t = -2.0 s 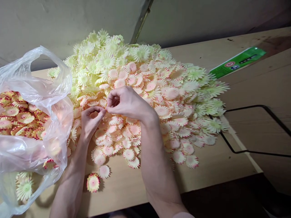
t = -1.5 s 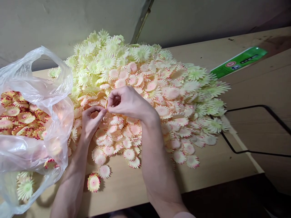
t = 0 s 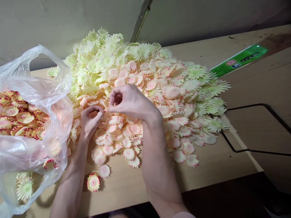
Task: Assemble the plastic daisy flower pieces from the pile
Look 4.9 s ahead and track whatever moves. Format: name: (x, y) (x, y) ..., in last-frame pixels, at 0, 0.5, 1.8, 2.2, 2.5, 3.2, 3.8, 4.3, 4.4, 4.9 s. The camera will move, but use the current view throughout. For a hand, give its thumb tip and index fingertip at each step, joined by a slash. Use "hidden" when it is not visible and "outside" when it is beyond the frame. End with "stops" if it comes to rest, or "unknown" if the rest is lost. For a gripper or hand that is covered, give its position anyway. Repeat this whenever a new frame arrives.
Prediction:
thin stack of pink-tipped daisy pieces: (106, 110) (106, 107) (106, 108) (104, 110) (107, 108) (103, 108) (105, 102) (102, 106) (102, 106) (107, 108)
left hand: (103, 111)/(104, 113) (103, 110)/(103, 112) (105, 108)/(105, 111) (104, 109)/(106, 112) (106, 110)/(109, 113) (102, 107)/(98, 116) (102, 107)/(100, 103) (105, 109)/(100, 104) stops
right hand: (113, 108)/(112, 107) (114, 103)/(114, 100) (113, 104)/(108, 106) (105, 112)/(106, 113) (107, 109)/(106, 106) (129, 83)/(135, 79) (106, 105)/(110, 98) (105, 108)/(108, 103) (106, 110)/(109, 103) (105, 111)/(111, 104)

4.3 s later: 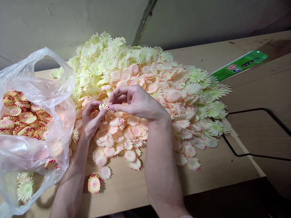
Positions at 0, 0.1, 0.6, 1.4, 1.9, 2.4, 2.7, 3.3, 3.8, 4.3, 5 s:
thin stack of pink-tipped daisy pieces: (104, 107) (105, 107) (109, 109) (109, 107) (110, 106) (109, 107) stops
left hand: (107, 110)/(102, 106) (108, 110)/(102, 106) (110, 111)/(101, 106) (108, 109)/(106, 108) (108, 109)/(106, 108) (109, 109)/(106, 109) (109, 110)/(105, 109) (109, 110)/(107, 109) stops

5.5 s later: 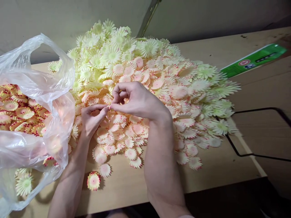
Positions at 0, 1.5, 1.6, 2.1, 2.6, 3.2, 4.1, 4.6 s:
thick stack of red-tipped daisy pieces: (94, 180) (94, 180) (94, 180) (94, 180) (94, 180) (94, 180) (94, 180) (90, 189)
thin stack of pink-tipped daisy pieces: (109, 107) (108, 106) (108, 106) (108, 102) (108, 102) (106, 104) (113, 102) hidden
left hand: (111, 107)/(109, 107) (112, 106)/(107, 109) (110, 105)/(107, 109) (105, 104)/(105, 108) (109, 103)/(109, 107) (108, 106)/(108, 109) (106, 104)/(104, 112) (104, 103)/(104, 111)
right hand: (113, 107)/(117, 103) (110, 106)/(117, 102) (110, 106)/(117, 102) (116, 100)/(119, 96) (110, 102)/(112, 100) (105, 105)/(110, 99) (121, 79)/(125, 85) (93, 192)/(91, 185)

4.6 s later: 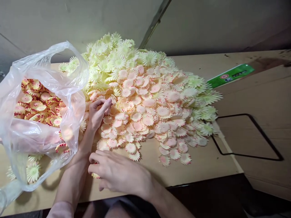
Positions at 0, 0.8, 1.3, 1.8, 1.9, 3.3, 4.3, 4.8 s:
thick stack of red-tipped daisy pieces: (95, 174) (108, 105) (108, 104) (109, 101) (109, 100) (109, 104) stops
left hand: (112, 99)/(111, 108) (97, 92)/(112, 103) (110, 100)/(110, 95) (115, 103)/(111, 95) (117, 106)/(112, 94) (117, 105)/(114, 98) (119, 104)/(117, 95) (118, 102)/(118, 97)
right hand: (98, 178)/(96, 172) (108, 109)/(105, 100) (114, 105)/(118, 101) (121, 92)/(123, 95) (122, 96)/(122, 99) (118, 105)/(119, 101) (118, 106)/(120, 100) (118, 107)/(122, 102)

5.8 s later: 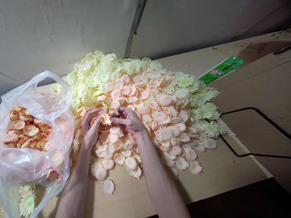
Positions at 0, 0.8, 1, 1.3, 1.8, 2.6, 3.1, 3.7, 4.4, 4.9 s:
thick stack of red-tipped daisy pieces: (104, 120) (100, 119) (99, 118) (98, 121) (98, 123) (98, 123) (99, 123) (102, 119) stops
small stack of red-tipped daisy pieces: hidden hidden hidden hidden hidden hidden (112, 116) (114, 112) (113, 110) (113, 110)
left hand: (102, 116)/(100, 111) (105, 117)/(104, 111) (103, 116)/(102, 111) (104, 117)/(105, 114) (104, 118)/(104, 117) (105, 118)/(106, 116) (105, 118)/(107, 116) (96, 116)/(97, 110) (105, 118)/(101, 111) (107, 119)/(103, 112)
right hand: (110, 121)/(117, 117) (102, 124)/(110, 120) (104, 119)/(110, 118) (106, 119)/(108, 113) (107, 119)/(103, 115) (106, 120)/(106, 115) (106, 120)/(106, 116) (111, 113)/(110, 109) (110, 112)/(110, 107) (110, 111)/(109, 107)

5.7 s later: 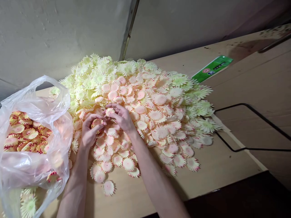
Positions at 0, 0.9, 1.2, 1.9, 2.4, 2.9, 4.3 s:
small stack of red-tipped daisy pieces: (110, 112) (106, 112) (104, 112) (104, 115) (105, 117) stops
left hand: (105, 123)/(101, 120) (106, 118)/(105, 115) (105, 118)/(104, 116) (103, 118)/(101, 112) (105, 119)/(105, 114) stops
right hand: (108, 114)/(106, 109) (105, 116)/(107, 114) (105, 117)/(104, 114) (106, 119)/(106, 120) (106, 119)/(106, 119) (105, 120)/(105, 119) (105, 123)/(108, 118)

